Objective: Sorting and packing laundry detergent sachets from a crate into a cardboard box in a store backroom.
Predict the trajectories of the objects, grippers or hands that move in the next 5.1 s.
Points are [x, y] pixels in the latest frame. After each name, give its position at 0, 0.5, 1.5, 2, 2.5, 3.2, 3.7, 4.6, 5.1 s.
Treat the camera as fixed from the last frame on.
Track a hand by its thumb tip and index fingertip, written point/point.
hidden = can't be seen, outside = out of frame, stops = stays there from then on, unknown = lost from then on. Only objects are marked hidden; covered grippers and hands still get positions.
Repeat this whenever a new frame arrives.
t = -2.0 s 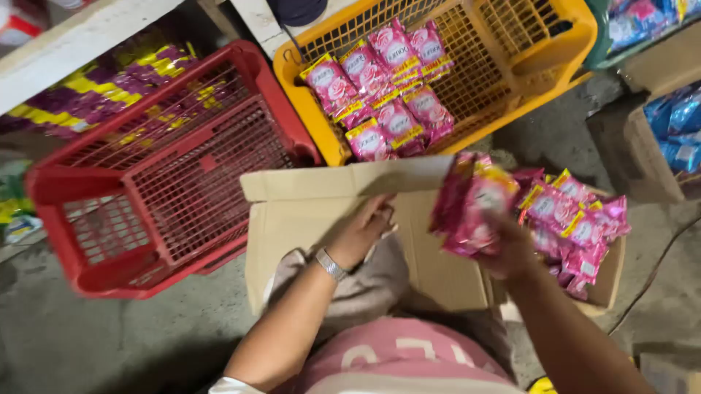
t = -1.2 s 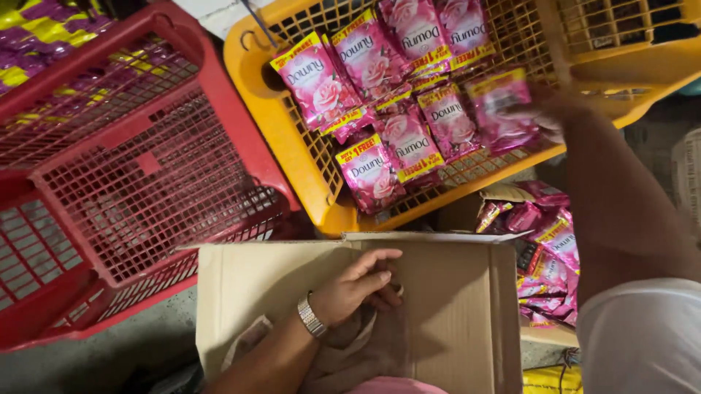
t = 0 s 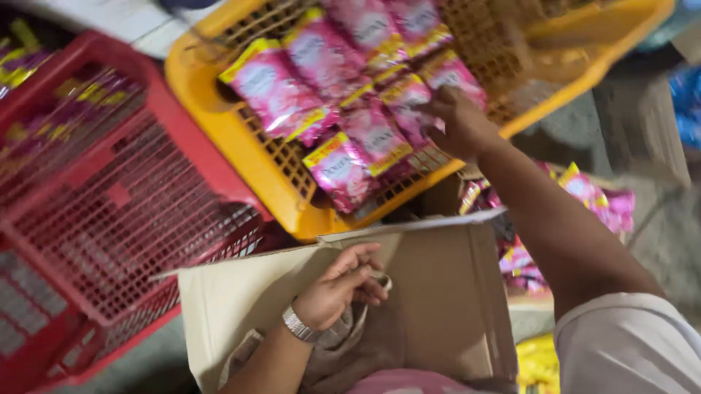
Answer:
folded pink Downy sachet bundle: [622, 282] [622, 282] [622, 282] [622, 316] [442, 360] [447, 353] [483, 392] [395, 337] [402, 368]
brownish-grey wiping cloth: [350, 341] [357, 335] [342, 341] [337, 350] [295, 342] [295, 342] [291, 350] [335, 377] [347, 335]
left hand: [366, 272]/[378, 247] [365, 265]/[373, 238] [357, 262]/[362, 242] [361, 279]/[367, 257] [417, 359]/[420, 340] [411, 382]/[427, 380] outside/[374, 372] outside [343, 370]/[335, 335]
right hand: [430, 130]/[413, 108] [586, 263]/[593, 267] [546, 297]/[545, 296] [679, 347]/[671, 340] outside/[481, 378] [514, 362]/[511, 343] outside/[488, 330] [421, 312]/[377, 311] [483, 364]/[408, 331]

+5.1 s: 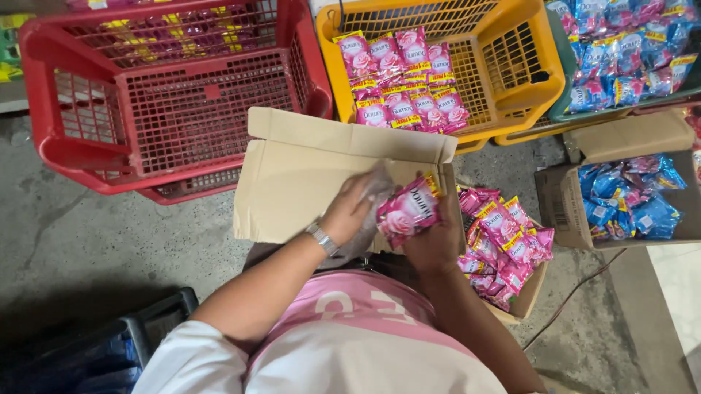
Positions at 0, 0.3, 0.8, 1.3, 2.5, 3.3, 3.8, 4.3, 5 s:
folded pink Downy sachet bundle: [410, 210] [420, 207] [472, 165] [441, 125] [431, 126] [433, 123] [429, 121] [427, 115] [433, 102]
brownish-grey wiping cloth: [367, 208] [385, 218] [381, 226] [386, 229] [391, 233] [394, 235] [393, 229] [389, 226] [390, 223]
left hand: [373, 197]/[378, 169] [403, 228]/[396, 184] [384, 200]/[377, 177] [376, 210]/[381, 187] [377, 210]/[382, 187] [377, 214]/[381, 202] [376, 211]/[381, 200] stops
right hand: [467, 187]/[424, 174] [443, 193]/[423, 186] [471, 161]/[475, 158] [449, 122]/[445, 108] [418, 166]/[413, 164] [428, 123]/[414, 98] [437, 133]/[414, 104] [428, 122]/[422, 100] [435, 114]/[440, 88]

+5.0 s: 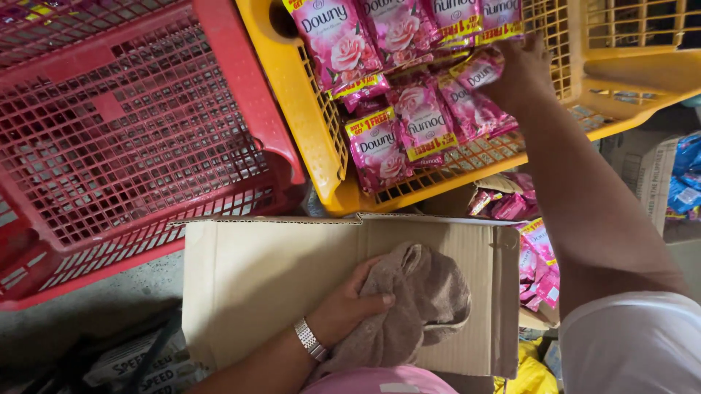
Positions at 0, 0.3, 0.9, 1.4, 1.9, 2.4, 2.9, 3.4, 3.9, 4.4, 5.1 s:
folded pink Downy sachet bundle: [480, 85] [474, 91] [464, 97] [470, 99] [478, 122] [467, 111] stops
brownish-grey wiping cloth: [407, 303] [408, 303] [408, 302] [408, 303] [405, 304] [403, 303] [404, 302] [400, 302] [402, 300] [400, 300] [375, 290]
left hand: [388, 302]/[393, 261] [388, 303]/[395, 260] [389, 304]/[393, 261] [388, 305]/[393, 262] [386, 306]/[391, 261] [386, 305]/[392, 261] [386, 304]/[391, 260] [383, 305]/[388, 261] [386, 303]/[391, 259] [386, 302]/[391, 262] [346, 275]/[359, 254]
right hand: [477, 94]/[491, 42] [471, 115]/[465, 58] [467, 118]/[439, 69] [454, 105]/[465, 49] [480, 111]/[478, 82] [477, 127]/[475, 76] [468, 120]/[474, 95] [425, 165]/[415, 103] [405, 155]/[409, 154] [381, 186]/[360, 166] [528, 271]/[531, 263]

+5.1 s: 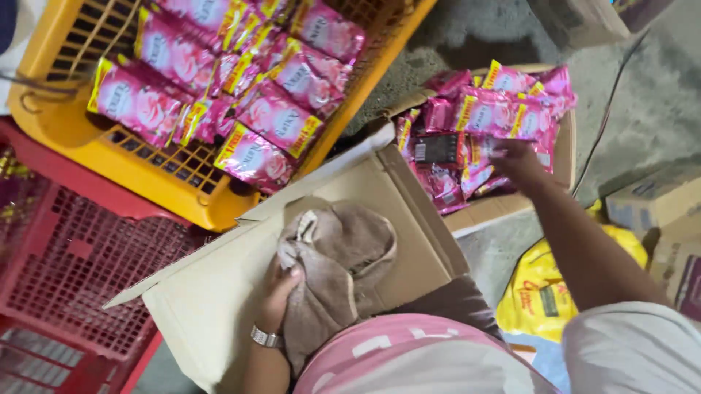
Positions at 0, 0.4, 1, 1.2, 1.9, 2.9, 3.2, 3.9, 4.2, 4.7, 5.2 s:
red Downy sachet bundle: [438, 149] [438, 149] [418, 167] [418, 173] [404, 297] outside outside outside [337, 342] outside [344, 392]
brownish-grey wiping cloth: [332, 271] [303, 263] [305, 269] [301, 270] [326, 373] outside outside outside outside outside outside
left hand: [297, 274]/[299, 251] [267, 264]/[268, 250] [269, 258]/[273, 247] [264, 261]/[261, 245] [313, 376]/[256, 335] outside/[183, 358] outside/[184, 366] outside outside outside/[172, 383] outside
right hand: [491, 159]/[491, 149] [479, 172]/[481, 174] [414, 168]/[422, 157] [423, 177]/[427, 167] [439, 277]/[416, 254] outside/[309, 377] outside outside [347, 320]/[318, 315] outside/[307, 374] [358, 371]/[325, 356]

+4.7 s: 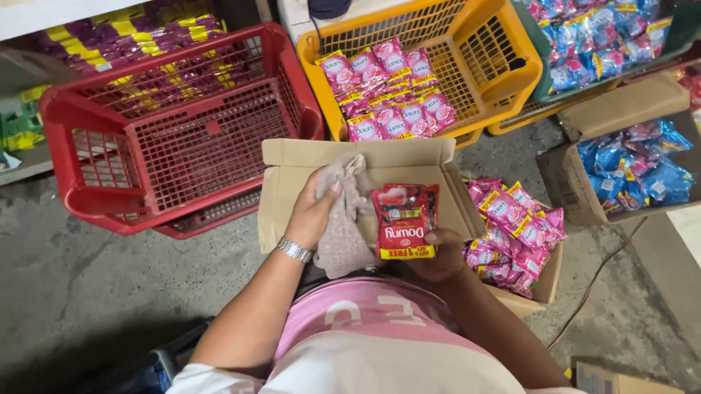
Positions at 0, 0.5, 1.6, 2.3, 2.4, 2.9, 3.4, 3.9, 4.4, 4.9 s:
red Downy sachet bundle: [405, 221] [395, 252] [413, 215] [398, 211] [412, 209] [499, 131] [447, 64] [439, 71] [439, 67] [431, 72]
brownish-grey wiping cloth: [345, 217] [366, 237] [381, 225] [361, 237] [363, 237] [373, 230] [377, 191] [374, 205] [373, 201] [362, 222]
left hand: [338, 188]/[334, 165] [376, 242]/[382, 198] [389, 236]/[381, 186] [368, 215]/[361, 186] [373, 217]/[368, 186] [363, 210]/[357, 188] [368, 184]/[371, 177] [358, 205]/[359, 200] [359, 200]/[360, 195] [344, 219]/[346, 220]
right hand: [433, 240]/[395, 207] [405, 253]/[384, 242] [423, 205]/[419, 192] [397, 229]/[392, 210] [412, 230]/[407, 212] [502, 145]/[497, 143] [463, 74]/[463, 64] [453, 89]/[459, 74] [442, 74]/[448, 59] [453, 86]/[454, 93]

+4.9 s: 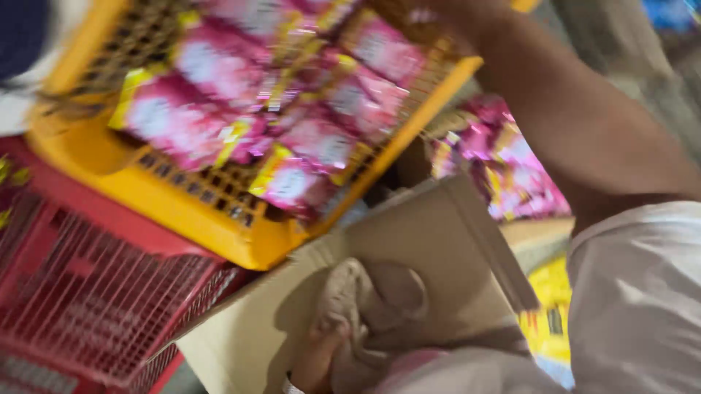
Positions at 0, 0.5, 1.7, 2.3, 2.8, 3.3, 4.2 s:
red Downy sachet bundle: outside [349, 0] stops
long strip of pink Downy sachets: hidden [580, 215] [652, 268] outside hidden hidden [357, 340]
brownish-grey wiping cloth: [367, 312] [361, 314] [330, 324] [335, 317] [331, 344] [342, 340] outside
left hand: [343, 329]/[345, 318] [330, 314]/[335, 291] [295, 320]/[306, 302] [300, 316]/[296, 286] [301, 344]/[283, 309] [311, 336]/[290, 304] outside
right hand: [421, 19]/[428, 30] [573, 244]/[571, 237] [699, 286]/outside outside unknown

